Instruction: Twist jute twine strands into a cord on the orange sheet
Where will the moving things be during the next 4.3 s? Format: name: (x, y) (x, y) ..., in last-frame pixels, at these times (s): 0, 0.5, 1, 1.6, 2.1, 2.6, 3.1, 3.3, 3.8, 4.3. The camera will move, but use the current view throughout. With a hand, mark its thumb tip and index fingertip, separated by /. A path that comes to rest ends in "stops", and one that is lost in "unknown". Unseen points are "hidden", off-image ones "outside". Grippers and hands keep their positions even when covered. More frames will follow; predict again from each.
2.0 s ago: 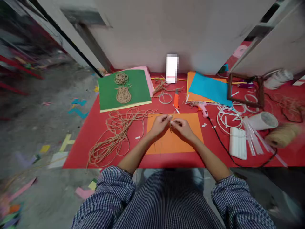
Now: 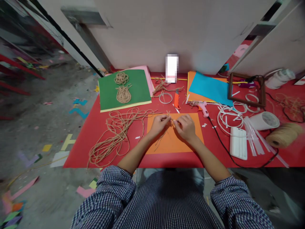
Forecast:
short jute twine strands: (169, 123) (166, 126) (164, 126) (172, 126) (174, 127) (173, 126) (174, 128) (174, 128) (173, 127) (172, 125)
left hand: (172, 117)/(170, 122) (167, 112)/(165, 119) (160, 109)/(160, 116) (171, 117)/(169, 123) (171, 117)/(170, 124) (172, 120)/(171, 123) (173, 123)/(172, 121) (173, 122)/(171, 122) (172, 119)/(172, 124) (176, 123)/(175, 120)
right hand: (174, 121)/(175, 125) (167, 139)/(167, 138) (173, 128)/(169, 126) (175, 119)/(175, 119) (181, 115)/(181, 113) (173, 122)/(173, 123) (174, 123)/(172, 118) (174, 122)/(174, 121) (175, 122)/(176, 127) (173, 121)/(172, 124)

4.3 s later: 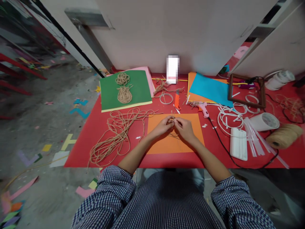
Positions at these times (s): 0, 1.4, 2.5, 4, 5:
short jute twine strands: (173, 125) (171, 121) (171, 123) (168, 121) (170, 123)
left hand: (176, 123)/(175, 120) (155, 111)/(155, 104) (173, 117)/(172, 124) (168, 113)/(168, 119) (171, 115)/(168, 121)
right hand: (174, 121)/(173, 125) (188, 111)/(187, 117) (173, 121)/(175, 126) (169, 126)/(169, 129) (176, 119)/(175, 114)

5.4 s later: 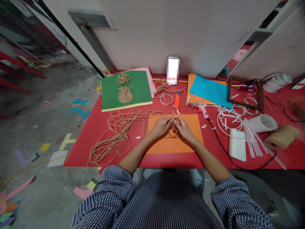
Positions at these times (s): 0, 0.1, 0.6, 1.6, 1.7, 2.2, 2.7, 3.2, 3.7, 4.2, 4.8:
short jute twine strands: (173, 127) (172, 127) (171, 124) (174, 125) (174, 125) (173, 124) stops
left hand: (173, 120)/(171, 126) (173, 120)/(171, 125) (172, 120)/(171, 123) (175, 123)/(176, 126) (175, 124)/(175, 128) (174, 125)/(173, 130) (174, 123)/(170, 123) (159, 110)/(155, 116) (167, 115)/(170, 116) (174, 121)/(173, 124) (175, 120)/(173, 126)
right hand: (174, 121)/(174, 120) (174, 121)/(174, 120) (172, 123)/(172, 126) (175, 119)/(173, 124) stops

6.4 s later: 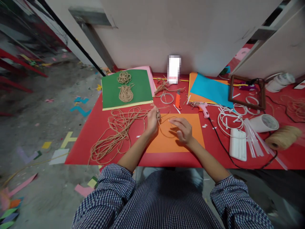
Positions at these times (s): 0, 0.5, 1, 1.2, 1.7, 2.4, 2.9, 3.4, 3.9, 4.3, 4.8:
short jute twine strands: (163, 124) (173, 123) (173, 124) (172, 124) (172, 123) (173, 124) (174, 124) (174, 123) (171, 116) (181, 123) (174, 123)
left hand: (156, 106)/(158, 114) (174, 120)/(173, 124) (173, 120)/(173, 125) (172, 120)/(172, 124) (173, 120)/(172, 124) (175, 122)/(175, 122) (174, 123)/(169, 126) (167, 114)/(164, 119) (147, 104)/(148, 109) (150, 104)/(151, 109) (176, 120)/(175, 127)

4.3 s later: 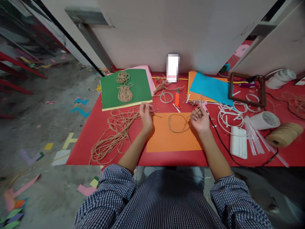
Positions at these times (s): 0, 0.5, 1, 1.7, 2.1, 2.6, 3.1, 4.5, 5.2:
short jute twine strands: (181, 122) (174, 122) (173, 122) (172, 121) (173, 121) (174, 122) (172, 122) (157, 123) (172, 127)
left hand: (149, 103)/(150, 108) (176, 119)/(175, 126) (172, 115)/(169, 123) (173, 116)/(173, 121) (174, 119)/(174, 122) (176, 119)/(173, 124) (173, 117)/(169, 123) (137, 104)/(136, 107) (176, 118)/(173, 124)
right hand: (199, 105)/(198, 111) (175, 119)/(174, 123) (176, 119)/(175, 122) (174, 120)/(174, 123) (176, 118)/(176, 122) (176, 119)/(177, 123) (176, 118)/(176, 119) (175, 148)/(177, 144) (174, 120)/(176, 115)

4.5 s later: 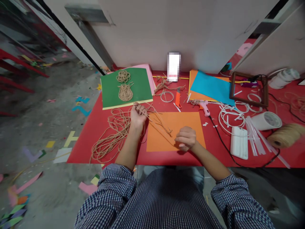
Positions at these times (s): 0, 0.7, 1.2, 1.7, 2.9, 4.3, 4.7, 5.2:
short jute twine strands: (157, 122) (172, 127) (173, 127) (173, 127) (173, 127) (178, 125) (182, 121) (178, 124)
left hand: (138, 103)/(136, 106) (176, 118)/(173, 124) (173, 117)/(172, 123) (174, 118)/(172, 124) (173, 119)/(173, 122) (171, 118)/(170, 122) (168, 121)/(165, 124) (162, 114)/(164, 114)
right hand: (175, 148)/(178, 144) (174, 119)/(177, 114) (176, 118)/(176, 123) unknown

